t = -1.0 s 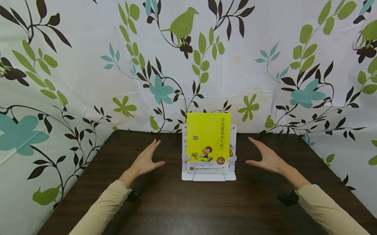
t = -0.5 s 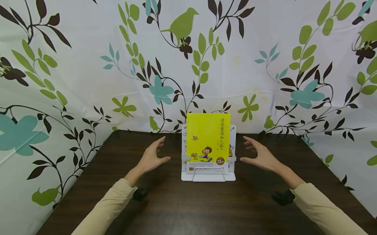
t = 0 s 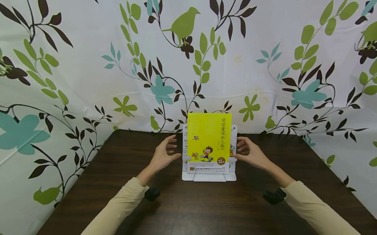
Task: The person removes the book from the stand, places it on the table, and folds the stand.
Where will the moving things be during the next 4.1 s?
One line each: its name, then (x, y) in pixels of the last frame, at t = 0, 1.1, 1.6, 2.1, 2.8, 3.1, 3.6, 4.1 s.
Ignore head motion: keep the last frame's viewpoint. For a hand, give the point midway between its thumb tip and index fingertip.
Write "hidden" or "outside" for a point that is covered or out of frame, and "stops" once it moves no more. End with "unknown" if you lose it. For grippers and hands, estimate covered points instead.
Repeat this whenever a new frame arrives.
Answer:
left hand: (176, 146) (183, 143) stops
right hand: (235, 148) (230, 145) stops

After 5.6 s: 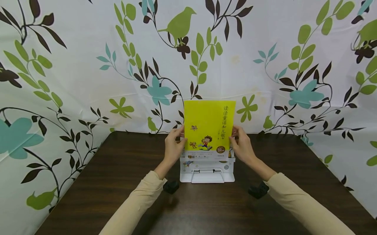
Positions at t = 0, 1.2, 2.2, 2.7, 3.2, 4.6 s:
yellow children's book: (208, 130) (219, 143) (244, 168) (257, 180) (267, 185) (270, 187)
left hand: (184, 131) (194, 143) (219, 169) (234, 180) (246, 187) (248, 192)
right hand: (230, 133) (243, 140) (264, 167) (278, 179) (289, 187) (292, 187)

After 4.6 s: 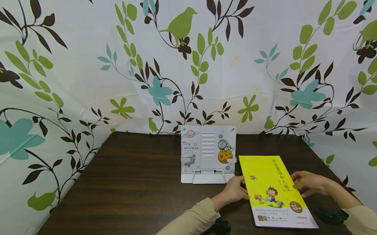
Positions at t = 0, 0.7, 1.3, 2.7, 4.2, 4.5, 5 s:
yellow children's book: (272, 187) (273, 189) (273, 189) (272, 192) (266, 199) stops
left hand: (250, 193) (251, 192) (251, 194) (245, 186) (177, 149) (179, 149) (180, 150)
right hand: (294, 187) (294, 189) (295, 188) (287, 177) (237, 155) (235, 155) (235, 152)

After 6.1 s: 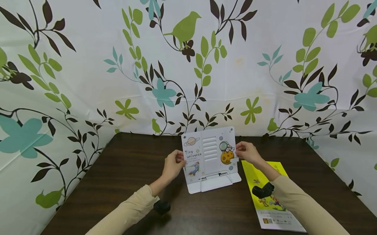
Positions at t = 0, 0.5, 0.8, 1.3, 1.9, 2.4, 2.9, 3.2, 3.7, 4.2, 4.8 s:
left hand: (183, 160) (185, 167) (186, 169) (184, 163) (184, 144) (184, 146) (184, 146) (183, 147) (183, 149) (185, 154) (192, 161)
right hand: (235, 151) (234, 150) (233, 149) (235, 148) (227, 171) (221, 180) (218, 179) (216, 180) (217, 179) (219, 177) (219, 172)

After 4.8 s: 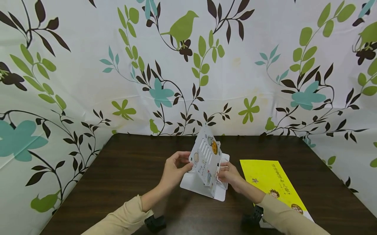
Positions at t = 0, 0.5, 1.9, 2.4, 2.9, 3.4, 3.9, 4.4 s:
left hand: (191, 161) (198, 164) (190, 165) (190, 173) (194, 176) stops
right hand: (218, 172) (220, 169) (223, 163) (212, 166) (209, 170) (209, 171) stops

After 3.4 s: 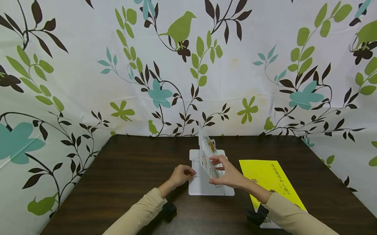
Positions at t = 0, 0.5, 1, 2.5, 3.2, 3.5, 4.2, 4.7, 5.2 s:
left hand: (192, 179) (193, 179) (193, 180) (193, 179) (193, 179) (194, 179) (194, 179) (192, 175) (197, 154)
right hand: (208, 171) (209, 172) (209, 173) (217, 171) (218, 171) (217, 171) (217, 171) (216, 171) (213, 172)

